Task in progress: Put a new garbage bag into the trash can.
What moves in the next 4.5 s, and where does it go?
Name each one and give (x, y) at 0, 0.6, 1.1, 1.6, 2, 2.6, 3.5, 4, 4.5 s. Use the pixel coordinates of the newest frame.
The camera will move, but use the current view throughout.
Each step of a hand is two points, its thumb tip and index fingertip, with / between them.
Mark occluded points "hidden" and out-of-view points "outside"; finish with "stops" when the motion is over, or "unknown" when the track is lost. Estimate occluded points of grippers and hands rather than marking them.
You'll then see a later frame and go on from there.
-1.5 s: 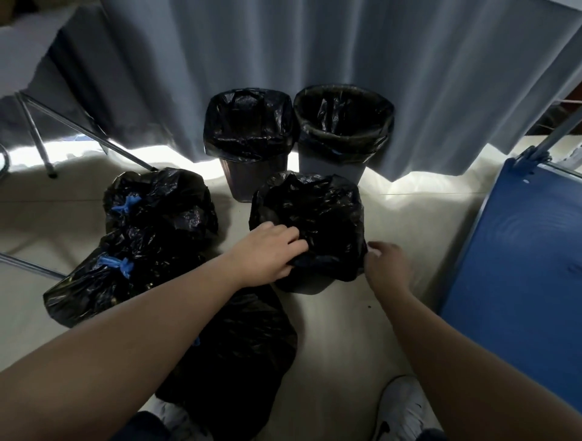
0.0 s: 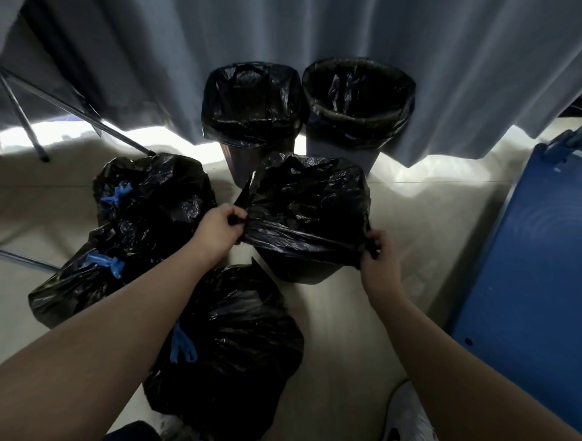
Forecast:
small dark square trash can: (305, 238) (301, 228) (300, 227) (262, 170) outside (130, 104) (154, 137) stops
new black bin liner: (307, 209) (302, 219) (303, 218) (267, 142) outside (129, 87) (150, 121) stops
black garbage bag with long blue tie: (226, 350) (226, 350) (226, 350) (226, 350) (226, 350) (226, 350) (226, 350) (229, 365) (243, 334)
black garbage bag with blue knot: (100, 273) (100, 273) (100, 273) (100, 273) (100, 273) (100, 273) (100, 273) (100, 273) (127, 314)
left hand: (238, 227)/(246, 223) (259, 217)/(253, 209) (254, 224)/(253, 226) (238, 205)/(225, 140) (66, 61)/(109, 35) (116, 115)/(130, 103) (138, 199)/(144, 182) (156, 306)/(160, 280) (153, 306)/(136, 267)
right hand: (368, 254)/(365, 236) (305, 204)/(314, 181) (355, 217)/(363, 195) (349, 181)/(331, 148) (206, 49)/(196, 13) (171, 120)/(185, 110) (174, 209)/(175, 206) (211, 344)/(205, 297) (235, 287)/(227, 257)

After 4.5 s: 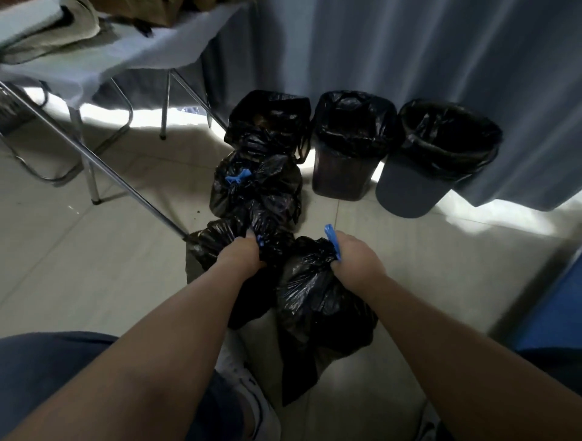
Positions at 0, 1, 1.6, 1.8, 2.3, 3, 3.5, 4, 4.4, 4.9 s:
black garbage bag with long blue tie: (323, 305) (576, 240) outside (570, 200) (580, 196) stops
black garbage bag with blue knot: (236, 264) (472, 221) (554, 208) (539, 216) (522, 212) (516, 195) (500, 201) stops
round black garbage bag with blue tie: (257, 186) (257, 186) (257, 186) (257, 186) (257, 186) (257, 186) (257, 186) (249, 213) (318, 219) (436, 215)
left hand: (260, 262)/(250, 230) (572, 154)/(555, 155) outside outside outside (521, 213)/(525, 201) (374, 187)/(376, 178) (250, 229)/(245, 192) (313, 168)/(305, 172) (464, 164)/(465, 170)
right hand: (336, 260)/(330, 236) outside outside outside (552, 216)/(562, 203) (554, 238)/(561, 231) (404, 188)/(407, 200) (300, 216)/(297, 215) (307, 226)/(327, 182) (454, 213)/(478, 164)

